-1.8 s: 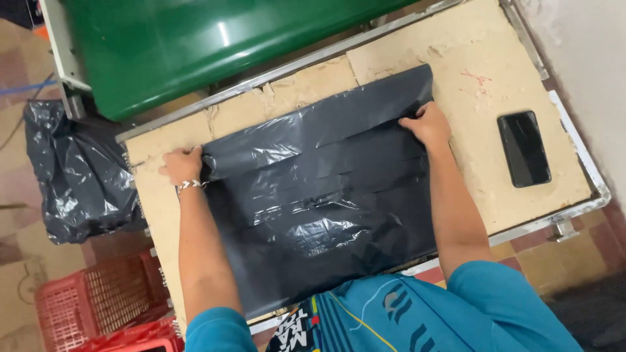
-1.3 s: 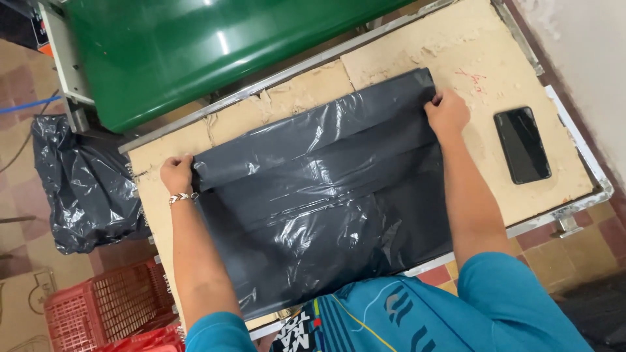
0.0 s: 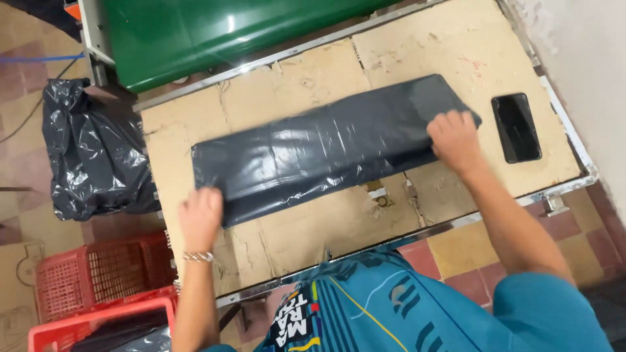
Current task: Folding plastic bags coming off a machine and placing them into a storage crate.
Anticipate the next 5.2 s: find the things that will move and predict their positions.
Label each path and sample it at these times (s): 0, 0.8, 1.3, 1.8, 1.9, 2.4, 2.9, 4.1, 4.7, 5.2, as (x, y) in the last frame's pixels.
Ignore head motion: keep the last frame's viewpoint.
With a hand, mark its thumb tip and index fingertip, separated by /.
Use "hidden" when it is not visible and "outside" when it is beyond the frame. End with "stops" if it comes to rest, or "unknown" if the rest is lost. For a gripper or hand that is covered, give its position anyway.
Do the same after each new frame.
black plastic bag: (331, 149) (334, 152) (334, 152) (340, 188) (352, 191) (389, 160) (393, 166) outside outside outside
left hand: (217, 194)/(216, 194) (300, 169)/(278, 141) (280, 219)/(268, 190) (323, 241)/(313, 229) (325, 197)/(327, 198) (325, 175)/(318, 178) (355, 149)/(336, 143) outside outside outside
right hand: (435, 132)/(436, 130) (352, 138)/(358, 106) (332, 198)/(334, 160) (318, 240)/(317, 223) (338, 231)/(335, 226) (387, 213)/(385, 205) (427, 201)/(424, 193) outside/(123, 350) outside outside

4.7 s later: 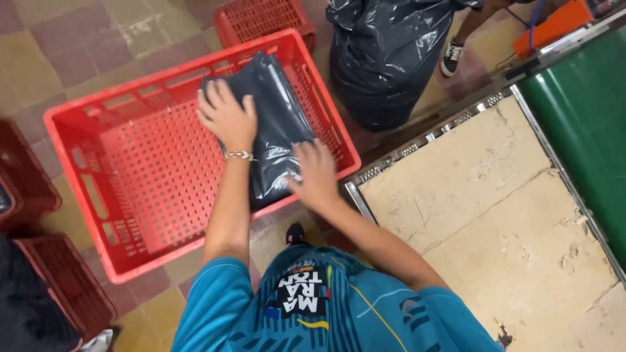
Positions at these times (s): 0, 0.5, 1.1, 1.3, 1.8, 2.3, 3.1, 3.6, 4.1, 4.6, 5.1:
black plastic bag: hidden hidden hidden outside outside outside outside outside outside (586, 275) (553, 261)
left hand: (252, 100)/(222, 83) (286, 95)/(241, 86) (311, 104)/(282, 82) (438, 175)/(438, 157) (586, 207)/(559, 212) (592, 196)/(552, 195) (530, 310)/(517, 289) unknown
right hand: (286, 179)/(296, 144) (271, 190)/(283, 144) (396, 230)/(398, 217) (474, 302)/(473, 295) outside outside outside unknown

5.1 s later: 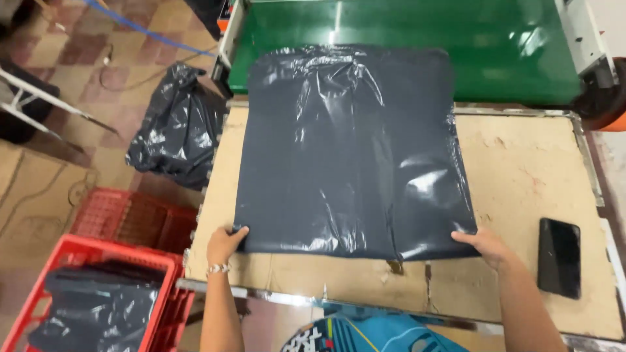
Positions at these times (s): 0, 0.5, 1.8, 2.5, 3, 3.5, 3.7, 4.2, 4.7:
black plastic bag: (352, 156) (351, 170) (356, 199) (356, 199) (349, 198) (353, 199) (352, 198) (357, 216) (345, 223)
left hand: (250, 228)/(233, 233) (232, 251)/(232, 250) (298, 221)/(279, 198) (326, 160)/(317, 139) (343, 155)/(335, 136) (343, 157)/(336, 137) (342, 156)/(335, 136) (291, 172)/(282, 157) (223, 172)/(218, 159)
right hand: (453, 231)/(460, 224) (466, 257)/(475, 254) (387, 230)/(408, 214) (408, 137)/(428, 117) (436, 121)/(449, 109) (436, 115)/(448, 113) (435, 116)/(448, 114) (452, 163)/(450, 161) (462, 169)/(450, 169)

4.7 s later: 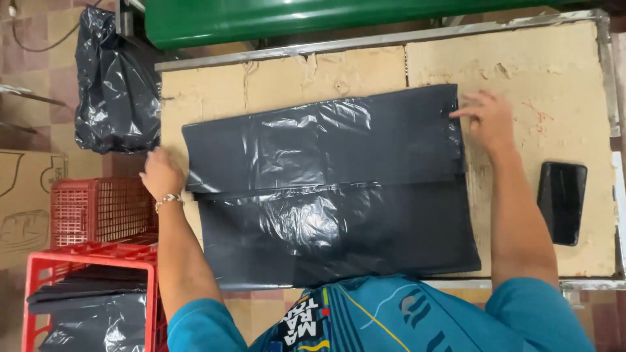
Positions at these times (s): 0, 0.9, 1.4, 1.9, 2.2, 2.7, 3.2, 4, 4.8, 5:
black plastic bag: (328, 191) (339, 187) (331, 189) (337, 174) (340, 178) (340, 178) (340, 178) (329, 202) (376, 218) (371, 238)
left hand: (178, 154)/(167, 139) (201, 122)/(195, 116) (181, 181)/(183, 186) (224, 220)/(225, 218) (300, 210)/(295, 185) (265, 186)/(239, 171) (300, 156)/(277, 124) (283, 266)/(275, 263) (309, 209)/(314, 204) (311, 231)/(321, 218)
right hand: (460, 111)/(445, 113) (429, 81)/(429, 73) (479, 149)/(477, 152) (449, 195)/(450, 193) (338, 207)/(337, 176) (379, 176)/(409, 144) (360, 144)/(382, 113) (305, 253)/(300, 226) (373, 273)/(379, 242) (376, 279)/(386, 243)

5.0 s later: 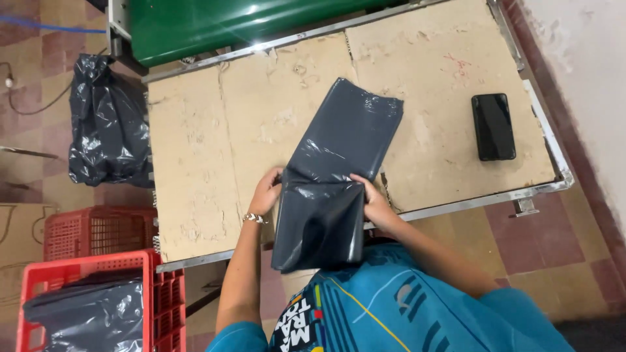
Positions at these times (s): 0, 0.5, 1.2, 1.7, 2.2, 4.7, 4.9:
black plastic bag: (335, 176) (346, 151) (350, 149) (343, 150) (123, 277) (79, 319) (79, 319)
left hand: (284, 184)/(292, 172) (283, 177)/(287, 176) (297, 151)/(287, 159) (319, 131)/(315, 122) (72, 346)/outside (59, 302)/(27, 324) (83, 281)/(44, 296)
right hand: (344, 208)/(348, 177) (359, 177)/(365, 177) (334, 228)/(323, 195) (372, 160)/(387, 136) (191, 257)/(191, 236) (154, 296)/(151, 287) (194, 272)/(191, 258)

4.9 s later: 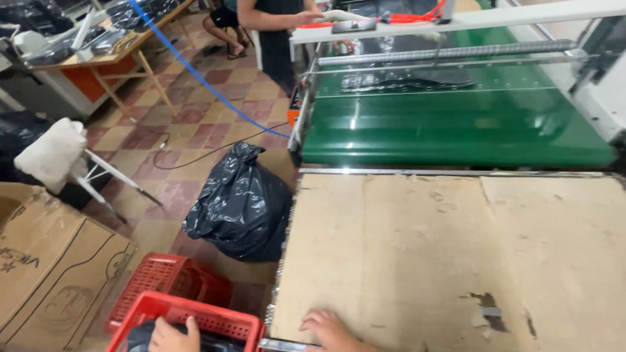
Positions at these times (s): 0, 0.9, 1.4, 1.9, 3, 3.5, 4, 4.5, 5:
black plastic bag: (406, 41) (406, 41) (406, 41) (406, 41) (453, 198) (469, 246) (474, 232) (442, 215) (443, 218)
left hand: (192, 316)/(160, 316) (421, 234)/(416, 231) (411, 183)/(409, 187) (391, 165)/(395, 169) (379, 271)/(363, 252) unknown
right hand: (303, 347)/(299, 330) (501, 268)/(510, 254) (500, 270)/(511, 259) (492, 268)/(503, 261) (537, 242)/(545, 229) outside outside (580, 284)/(580, 284) (592, 295)/(594, 288)

